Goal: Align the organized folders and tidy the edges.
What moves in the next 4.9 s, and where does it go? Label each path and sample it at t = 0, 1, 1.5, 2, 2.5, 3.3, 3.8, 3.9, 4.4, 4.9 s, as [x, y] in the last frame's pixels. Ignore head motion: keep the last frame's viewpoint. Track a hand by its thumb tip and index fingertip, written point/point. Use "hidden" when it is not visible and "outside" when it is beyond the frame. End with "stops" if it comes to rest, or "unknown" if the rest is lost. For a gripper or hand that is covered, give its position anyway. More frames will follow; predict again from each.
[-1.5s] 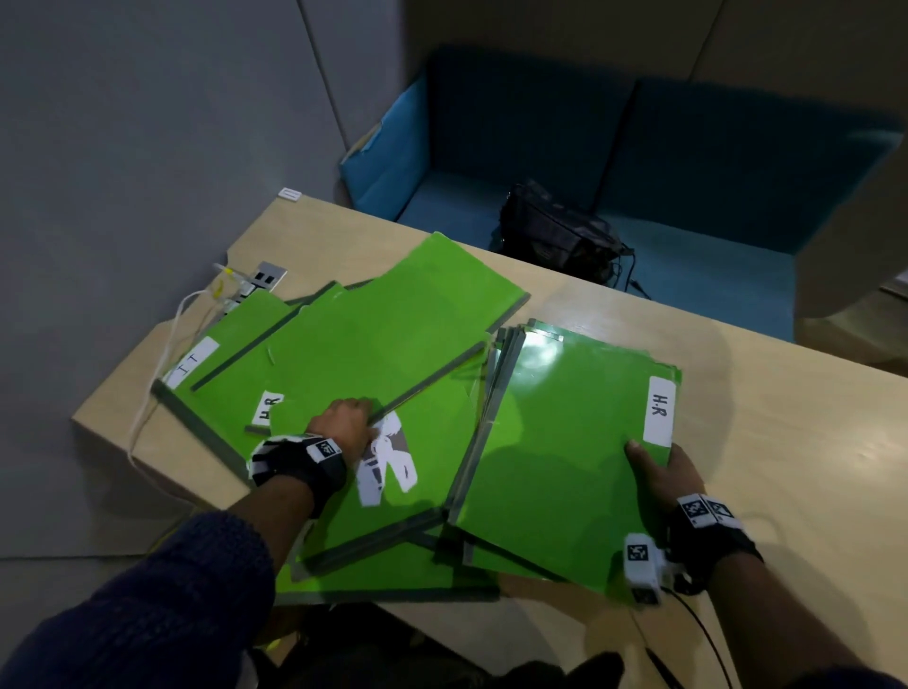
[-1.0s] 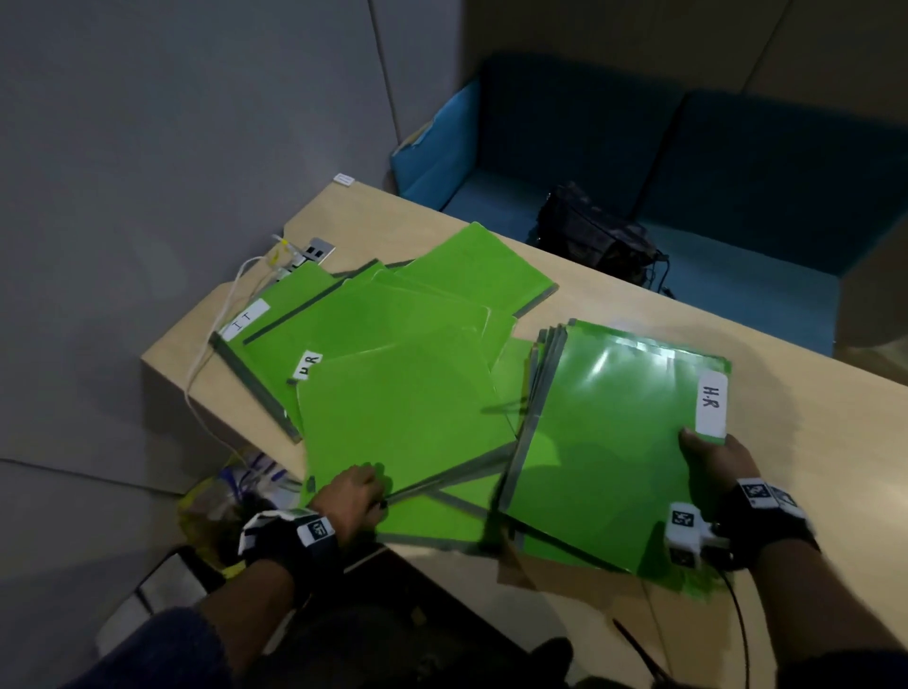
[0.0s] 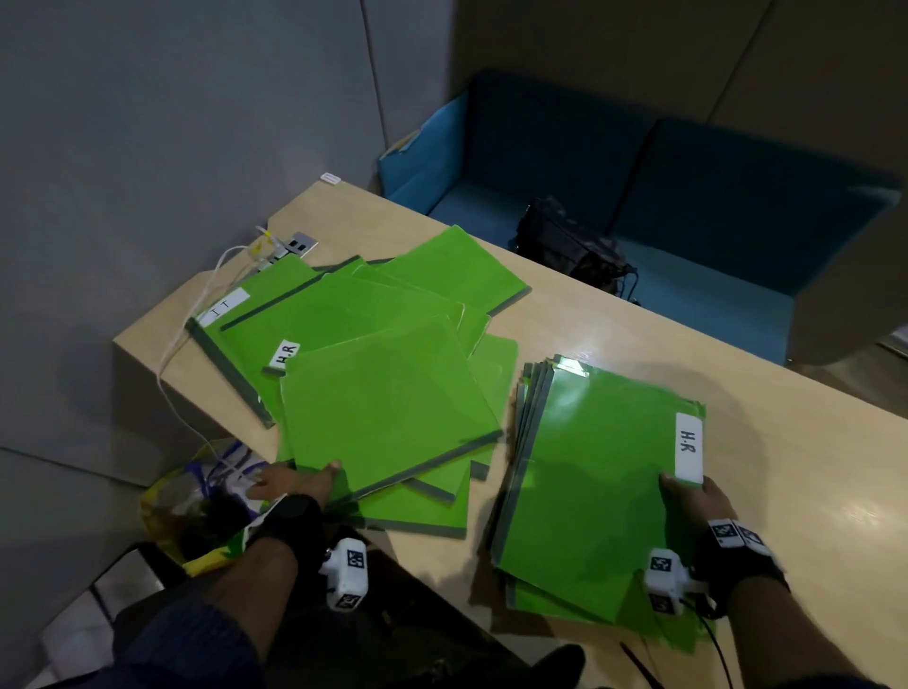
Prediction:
stack of green folders: [599, 490] [595, 566] [578, 579] [596, 503] [601, 472] [578, 458] stops
plain green folders: [386, 406] [561, 396] [593, 448] [603, 486] [605, 459] [585, 442] [581, 442] stops
green folders with small H.R label: [362, 310] [362, 310] [362, 310] [362, 310] [373, 339] [375, 344] [377, 380] [374, 382] [365, 371] [395, 283]
left hand: [336, 463]/[277, 473] [510, 313]/[511, 278] [547, 422]/[524, 364] [536, 471]/[526, 397] [380, 405]/[360, 374] [309, 369]/[265, 363] [326, 429]/[267, 433] [326, 429]/[272, 437] [297, 413]/[269, 391] [310, 243]/[302, 241]
right hand: [664, 480]/[673, 483] [660, 476]/[659, 486] [689, 479]/[675, 497] [660, 476]/[656, 503] [670, 458]/[662, 464] [632, 439]/[645, 477] [629, 433]/[641, 475] [630, 437]/[638, 482] [636, 447]/[644, 462] [630, 443]/[641, 466]

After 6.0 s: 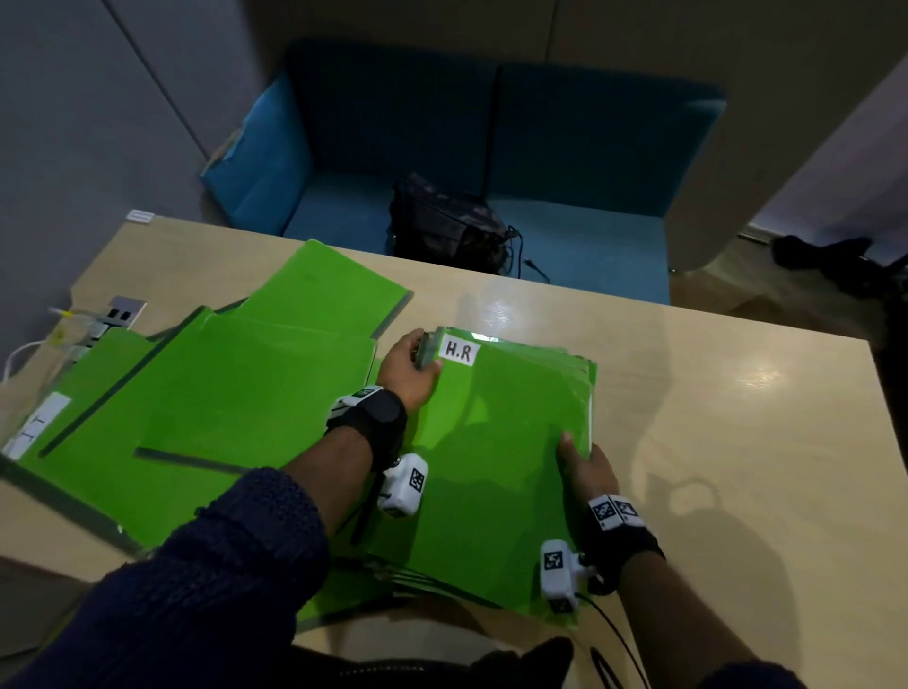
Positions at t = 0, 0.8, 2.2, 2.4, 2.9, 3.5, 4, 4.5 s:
stack of green folders: [490, 476] [496, 473] [501, 466] [501, 468] [502, 469] [493, 473] [555, 479] [495, 467]
green folders with small H.R label: [494, 466] [487, 464] [486, 461] [487, 462] [488, 464] [485, 471] [560, 416] hidden
plain glossy green folders: [255, 395] [284, 428] [284, 461] [279, 461] [258, 464] [198, 308] [452, 438] [493, 456]
left hand: [441, 363]/[423, 333] [313, 471]/[281, 464] [200, 479]/[168, 535] [196, 482]/[162, 532] [172, 495]/[133, 523] [82, 303]/[47, 303] [407, 373]/[384, 354] [439, 402]/[415, 380]
right hand: [567, 426]/[561, 448] [554, 428]/[571, 462] [553, 429]/[573, 480] [550, 430]/[573, 475] [550, 430]/[585, 457] [550, 429]/[566, 468] [561, 431]/[567, 452] [570, 423]/[568, 447]

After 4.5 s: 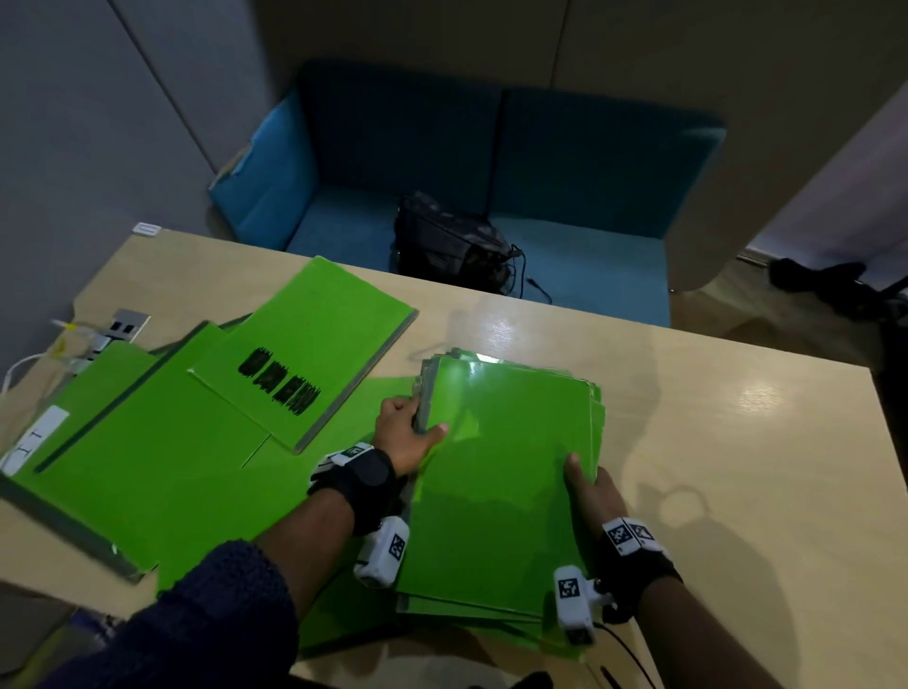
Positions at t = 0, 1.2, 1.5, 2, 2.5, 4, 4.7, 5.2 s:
stack of green folders: [499, 490] [506, 485] [521, 488] [540, 497] [552, 503] [543, 528] [538, 537] [539, 536]
plain glossy green folders: [499, 480] [506, 475] [519, 477] [538, 479] [550, 488] [548, 516] hidden hidden
green folder with black marker blocks: [305, 351] [297, 382] [282, 485] [269, 534] [266, 531] [338, 402] [542, 511] [534, 537]
green folder with grey spine: [340, 611] [340, 611] [340, 611] [340, 611] [312, 604] hidden hidden hidden
left hand: [444, 423]/[420, 399] [250, 476]/[254, 447] [208, 614]/[217, 560] [182, 651]/[115, 684] [185, 638]/[180, 631] [17, 334]/[73, 367] [474, 475]/[436, 417] [477, 519]/[446, 446]
right hand: [576, 447]/[573, 470] [566, 448]/[575, 475] [583, 472]/[580, 442] [600, 488]/[592, 453] [615, 492]/[599, 449] [609, 474]/[622, 493] [639, 482]/[626, 497] [604, 494]/[618, 495]

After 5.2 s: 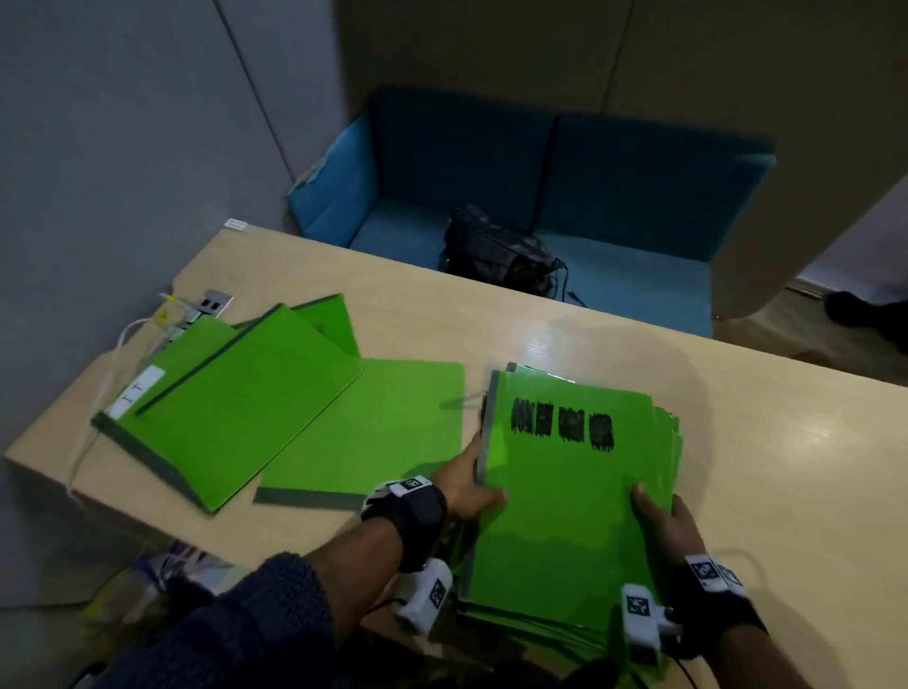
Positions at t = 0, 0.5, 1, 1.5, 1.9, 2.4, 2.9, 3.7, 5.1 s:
stack of green folders: [567, 514] [548, 474] [550, 475] [552, 479] [546, 476] [547, 481] [577, 497] [592, 510] [579, 552]
green folder with black marker blocks: [565, 497] [546, 457] [549, 462] [549, 461] [544, 459] [545, 465] [577, 480] [593, 491] hidden
plain green folder with grey spine: [248, 402] [240, 391] [271, 433] [314, 427] [328, 428] [323, 427] [340, 407] [307, 296] [606, 469]
pale green folder with grey spine: [372, 429] [372, 429] [372, 429] [372, 429] [372, 429] [372, 429] [425, 425] [412, 449] [566, 364]
left hand: [511, 489]/[485, 424] [267, 451]/[234, 427] [240, 461]/[184, 449] [291, 470]/[240, 490] [311, 477]/[232, 490] [277, 472]/[264, 491] [303, 450]/[274, 447] [272, 361]/[274, 367] [530, 410]/[531, 423]
right hand: [634, 478]/[648, 488] [591, 416]/[604, 429] [603, 442]/[609, 462] [609, 444]/[620, 468] [599, 435]/[611, 460] [599, 441]/[612, 462] [639, 468]/[647, 492] [662, 484]/[669, 496] [660, 496]/[657, 500]

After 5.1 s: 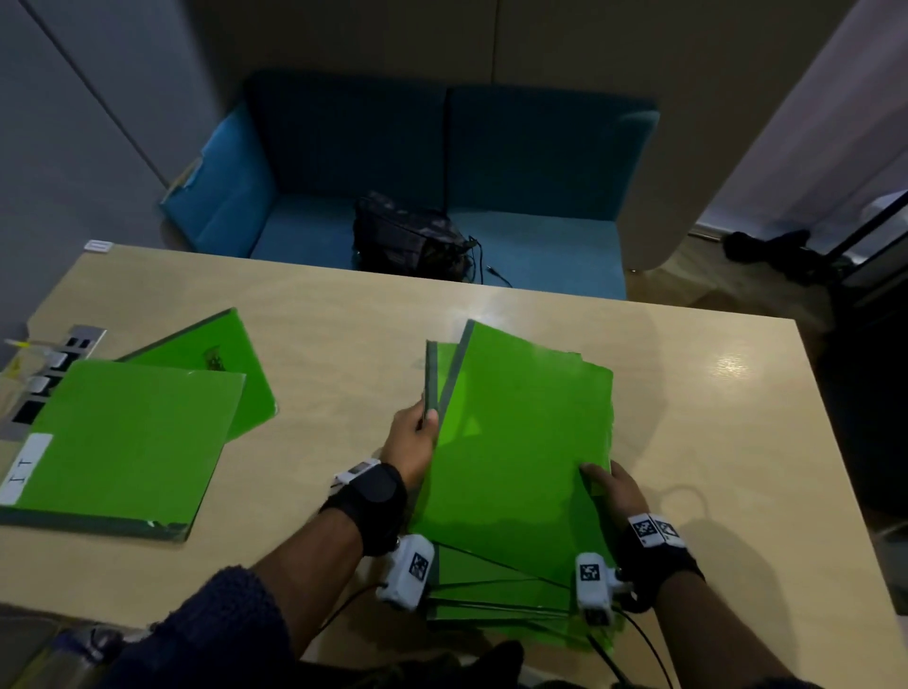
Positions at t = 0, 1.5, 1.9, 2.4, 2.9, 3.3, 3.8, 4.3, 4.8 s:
stack of green folders: [511, 533] [479, 464] [398, 447] [407, 437] stops
plain green folder with grey spine: [518, 452] [483, 457] [398, 436] [405, 430] [415, 431] stops
pale green folder with grey spine: [443, 362] [513, 336] [416, 323] [418, 321] [421, 324] [422, 321] [421, 320] [429, 318] [431, 321]
green folder labelled I.T: [125, 448] [146, 443] [195, 463] [239, 507] [219, 524] [208, 519] [203, 538] [137, 443] [216, 415]
left hand: [440, 405]/[446, 416] [232, 448]/[196, 429] [200, 503]/[190, 509] [138, 539]/[84, 589] [106, 541]/[99, 577] [61, 560]/[90, 584] [71, 562]/[71, 627] outside [154, 328]/[150, 317]
right hand: [578, 464]/[578, 467] [515, 437]/[531, 428] [424, 407]/[443, 405] [430, 395]/[448, 396] [436, 392]/[456, 397] [433, 392]/[452, 395] [434, 395]/[458, 397] [440, 395]/[461, 400] [438, 393]/[454, 396]

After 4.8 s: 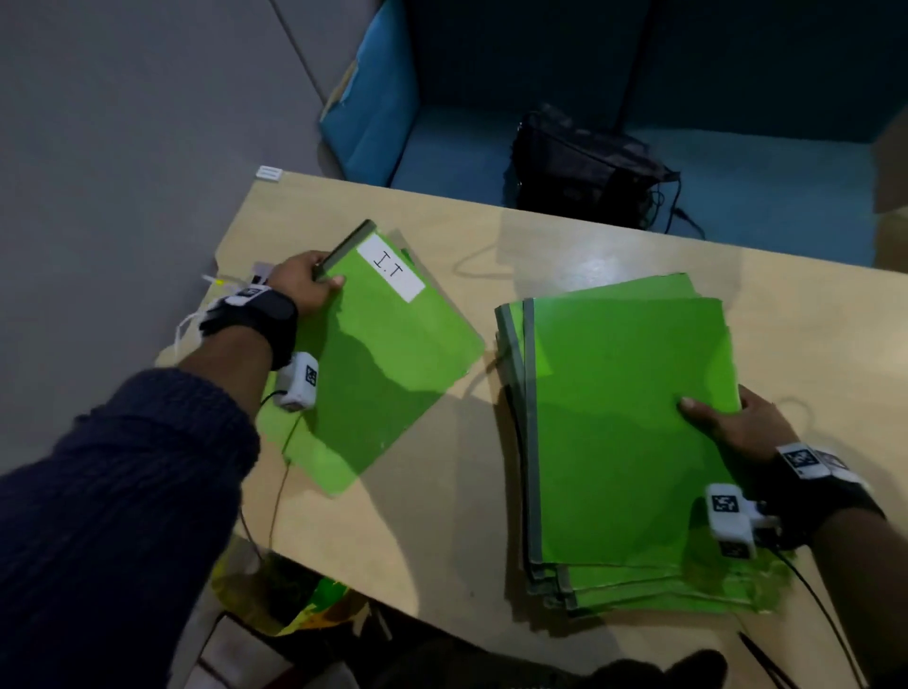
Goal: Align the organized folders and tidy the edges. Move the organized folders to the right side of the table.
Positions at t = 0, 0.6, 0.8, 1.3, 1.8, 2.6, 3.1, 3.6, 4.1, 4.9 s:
stack of green folders: [630, 440] [628, 442] [623, 442] [630, 444] [621, 471] [639, 519] [643, 528] [660, 495] [761, 445] [750, 445]
green folder labelled I.T: [369, 355] [398, 370] [393, 359] [447, 255] [616, 462] [639, 514] [643, 528] [659, 503] [748, 502] [732, 509]
green folder with small scribble: [284, 426] [284, 426] [341, 428] hidden hidden hidden hidden hidden hidden hidden
left hand: [344, 278]/[336, 263] [395, 321]/[350, 281] [379, 308]/[347, 289] [363, 222]/[394, 228] [552, 394]/[517, 376] [612, 365]/[571, 311] [610, 376]/[602, 359] [595, 351]/[547, 334] [667, 456]/[567, 305] [641, 317]/[615, 260]
right hand: [681, 396]/[687, 394] [685, 397]/[688, 390] [677, 401]/[687, 391] [678, 397]/[685, 394] [720, 410]/[706, 416] [701, 495]/[729, 460] [711, 462]/[798, 410] [737, 438]/[778, 408] [897, 515]/[892, 409] outside

